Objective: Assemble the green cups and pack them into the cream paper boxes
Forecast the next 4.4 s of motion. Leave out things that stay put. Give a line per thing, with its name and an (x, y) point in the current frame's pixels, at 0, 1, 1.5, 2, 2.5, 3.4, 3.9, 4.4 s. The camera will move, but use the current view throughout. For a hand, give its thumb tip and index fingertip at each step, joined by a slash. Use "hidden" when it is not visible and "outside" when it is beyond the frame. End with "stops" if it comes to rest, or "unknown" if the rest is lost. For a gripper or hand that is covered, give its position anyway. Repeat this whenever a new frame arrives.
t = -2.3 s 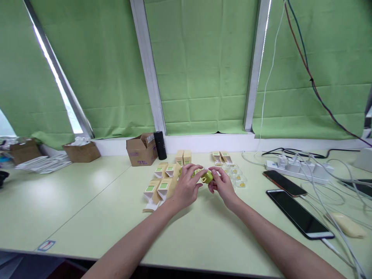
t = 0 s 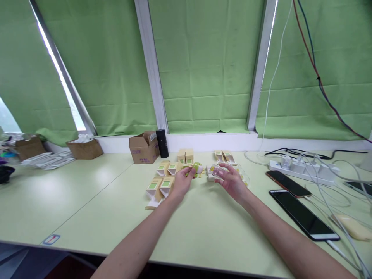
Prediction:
green cup lid: (196, 167) (196, 167) (195, 168) (199, 170) (201, 170) (205, 173) stops
clear plastic cup with yellow label: (216, 174) (215, 174) (213, 174) (208, 176) stops
left hand: (196, 167)/(197, 173) (197, 167)/(198, 174) (196, 167)/(197, 174) (201, 170)/(201, 174) (202, 171)/(202, 175) (207, 176)/(206, 178) (206, 175)/(206, 175) (201, 171)/(202, 170)
right hand: (218, 172)/(221, 166) (218, 168)/(216, 167) (216, 170)/(213, 171) (210, 178)/(210, 171) (209, 179)/(209, 173) (207, 181)/(208, 173) (207, 181)/(208, 171) (208, 180)/(209, 168)

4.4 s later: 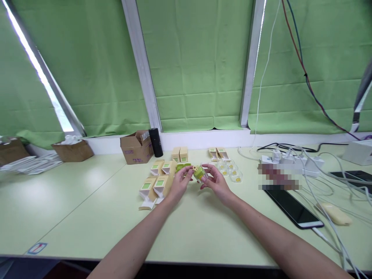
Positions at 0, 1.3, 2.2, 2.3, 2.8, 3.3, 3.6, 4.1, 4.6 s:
green cup lid: (198, 172) (203, 168) (200, 172) (199, 173) (196, 180) (199, 186) (200, 187) stops
clear plastic cup with yellow label: (202, 176) (206, 173) (203, 177) (202, 177) (197, 186) (200, 193) (201, 194) stops
cream paper box: (213, 153) (213, 153) (213, 153) (213, 153) (213, 153) (211, 152) (211, 153) (207, 144) (188, 160)
left hand: (194, 169)/(195, 168) (195, 174)/(195, 170) (200, 179)/(198, 166) (200, 180)/(199, 167) (200, 187)/(199, 177) (204, 195)/(203, 185) (205, 196)/(204, 186) (200, 177)/(200, 173) (179, 158)/(191, 161)
right hand: (200, 178)/(202, 166) (210, 169)/(208, 163) (198, 181)/(205, 165) (198, 182)/(205, 165) (212, 163)/(209, 162) (211, 161)/(213, 164) (208, 160)/(213, 163) (208, 154)/(206, 150) (199, 188)/(193, 191)

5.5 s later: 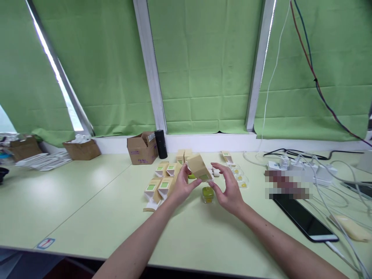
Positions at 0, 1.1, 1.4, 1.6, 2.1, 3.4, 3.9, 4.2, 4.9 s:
cream paper box: (198, 167) (218, 169) (215, 162) (211, 163) (207, 169) (204, 170) (208, 172) (207, 172) (203, 170)
left hand: (202, 179)/(195, 164) (201, 181)/(193, 166) (201, 181)/(196, 167) (201, 181)/(200, 170) (202, 182)/(207, 172) (200, 177)/(201, 168) (204, 183)/(205, 166) (211, 190)/(205, 165) (201, 178)/(198, 167)
right hand: (212, 181)/(213, 165) (214, 178)/(220, 164) (215, 173)/(219, 161) (216, 172)/(221, 162) (216, 171)/(215, 166) (210, 179)/(210, 170) (211, 176)/(213, 168) (212, 176)/(213, 168) (210, 180)/(208, 170)

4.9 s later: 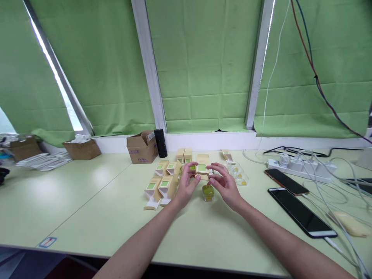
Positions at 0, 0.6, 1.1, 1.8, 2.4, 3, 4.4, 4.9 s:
green cup lid: (208, 190) (208, 190) (208, 190) (208, 190) (208, 190) (207, 189) (215, 183) (219, 170)
clear plastic cup with yellow label: (208, 198) (208, 198) (208, 198) (208, 198) (208, 198) (207, 198) (213, 190) (218, 177)
cream paper box: (202, 168) (202, 168) (203, 167) (203, 168) (205, 161) (194, 164) (201, 183) (202, 184)
left hand: (201, 176)/(198, 165) (201, 174)/(198, 167) (204, 177)/(202, 168) (204, 175)/(202, 169) (201, 175)/(200, 162) (195, 168)/(186, 160) (196, 176)/(196, 175) (196, 175)/(198, 168)
right hand: (210, 178)/(207, 168) (207, 181)/(207, 171) (209, 177)/(208, 170) (210, 175)/(208, 171) (209, 180)/(208, 163) (207, 190)/(199, 177) (218, 189)/(215, 183) (218, 175)/(219, 168)

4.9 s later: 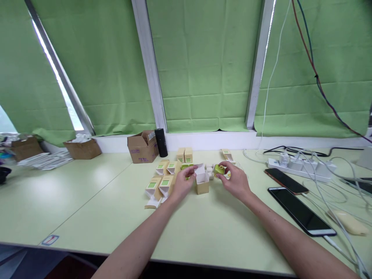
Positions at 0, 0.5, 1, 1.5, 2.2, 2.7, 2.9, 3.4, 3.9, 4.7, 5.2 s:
green cup lid: (219, 169) (211, 169) (212, 173) (210, 178) (208, 182) (207, 185) stops
clear plastic cup with yellow label: (218, 176) (205, 173) (208, 177) (207, 183) hidden hidden hidden hidden hidden hidden hidden
cream paper box: (202, 183) (208, 189) stops
left hand: (197, 174)/(198, 168) (199, 180)/(204, 169) (196, 183)/(203, 170) (196, 183)/(202, 170) (195, 184)/(203, 169) (196, 183)/(202, 169) (195, 183)/(202, 169) (196, 182)/(203, 169) (203, 179)/(203, 169) (206, 182)/(202, 170) (206, 182)/(202, 170)
right hand: (218, 174)/(219, 168) (213, 175)/(211, 165) (212, 178)/(212, 169) (212, 184)/(211, 178) (211, 179)/(209, 181) (209, 181)/(207, 184) (209, 181)/(207, 184) (214, 174)/(211, 177) (216, 171)/(216, 170) (216, 175)/(216, 170) (212, 178)/(213, 172)

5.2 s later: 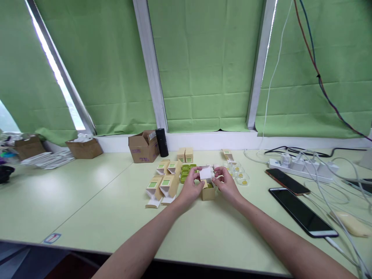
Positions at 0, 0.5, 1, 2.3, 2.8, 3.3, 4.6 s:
left hand: (207, 182)/(203, 170) (206, 182)/(203, 171) (206, 182)/(205, 177) (202, 186)/(204, 186) (202, 189)/(204, 189) (203, 190)/(203, 193) (195, 180)/(200, 180)
right hand: (213, 178)/(214, 172) (210, 180)/(212, 173) (210, 181)/(212, 174) (215, 185)/(213, 186) (215, 187)/(214, 189) (216, 190)/(215, 192) (221, 181)/(220, 181)

